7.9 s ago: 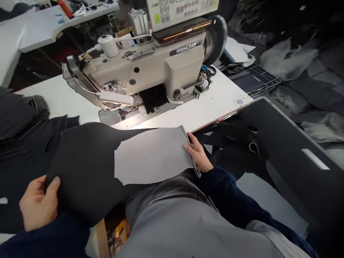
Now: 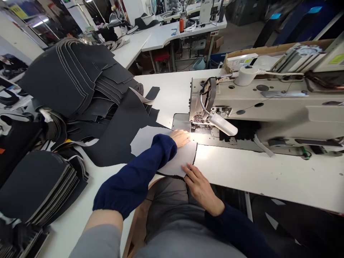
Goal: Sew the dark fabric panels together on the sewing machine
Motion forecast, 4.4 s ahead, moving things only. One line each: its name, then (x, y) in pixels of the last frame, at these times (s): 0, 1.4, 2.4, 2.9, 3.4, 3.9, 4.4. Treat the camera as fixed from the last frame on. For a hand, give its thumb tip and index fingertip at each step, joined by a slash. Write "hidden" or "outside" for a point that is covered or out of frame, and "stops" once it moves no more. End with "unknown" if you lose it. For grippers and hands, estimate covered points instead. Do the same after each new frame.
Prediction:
large dark fabric panel: (125, 129) (125, 125) (128, 123) (128, 123) (128, 121) (129, 121) (127, 123)
small grey-backed fabric panel: (164, 149) (161, 131) (165, 130) (164, 125) (165, 120) (165, 115) (164, 116)
right hand: (190, 179)/(184, 178) (193, 155)/(187, 158) (173, 165)/(177, 151) (171, 158)/(173, 148) (176, 147)/(173, 142) (176, 139)/(175, 134) (193, 155)/(190, 147)

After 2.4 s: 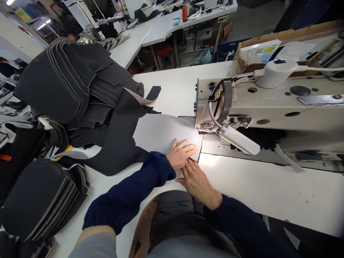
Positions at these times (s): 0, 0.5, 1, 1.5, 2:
small grey-backed fabric panel: (166, 138) (165, 132) (166, 126) (166, 120) (165, 121)
left hand: (187, 157)/(196, 151) (187, 151)/(192, 152) (191, 144)/(194, 146) (193, 134)/(195, 135) (192, 134)/(197, 133)
right hand: (176, 178)/(180, 163) (173, 170)/(176, 159) (178, 158)/(176, 151) (179, 148)/(177, 141) (198, 170)/(195, 160)

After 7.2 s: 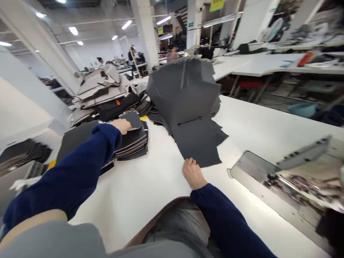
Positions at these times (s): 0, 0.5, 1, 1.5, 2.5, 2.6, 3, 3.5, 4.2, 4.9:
large dark fabric panel: (188, 115) (192, 140) (194, 143) (193, 143) (191, 137) (194, 136) (192, 135) (189, 140) (188, 140) (192, 137)
small grey-backed fabric panel: (153, 138) (228, 175) (236, 185) (234, 186) (234, 164) (239, 164) (234, 164) (239, 172) (236, 169) (236, 167)
right hand: (190, 166)/(189, 162) (237, 239)/(229, 223) (248, 254)/(235, 237) (247, 251)/(237, 240) (256, 218)/(243, 206) (257, 219)/(245, 206) unknown

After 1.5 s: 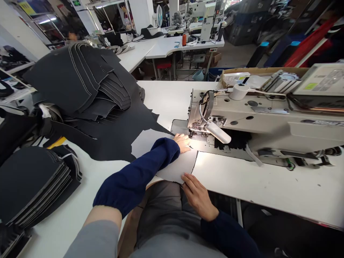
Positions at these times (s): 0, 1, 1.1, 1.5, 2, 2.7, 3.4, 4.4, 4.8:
large dark fabric panel: (123, 136) (120, 131) (123, 128) (122, 127) (120, 135) (119, 135) (120, 130) (126, 127) (127, 126)
small grey-backed fabric panel: (163, 152) (159, 134) (162, 132) (162, 134) (164, 138) (161, 138) (161, 136) (166, 130) (167, 128)
left hand: (191, 150)/(188, 146) (186, 132)/(185, 132) (186, 131)/(186, 132) (190, 133)/(190, 132) (183, 166)/(189, 155) (180, 157)/(189, 153) (179, 155)/(185, 152) (180, 152)/(186, 150) (179, 148)/(185, 147)
right hand: (187, 187)/(182, 185) (186, 161)/(180, 159) (187, 161)/(180, 158) unknown

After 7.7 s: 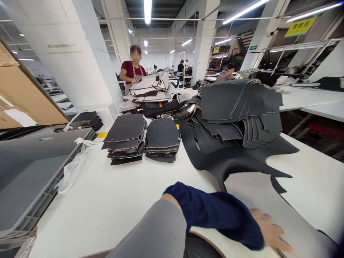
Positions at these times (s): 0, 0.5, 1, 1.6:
large dark fabric panel: (234, 163) (233, 168) (231, 174) (243, 212)
small grey-backed fabric panel: (271, 211) (271, 217) (270, 224) outside

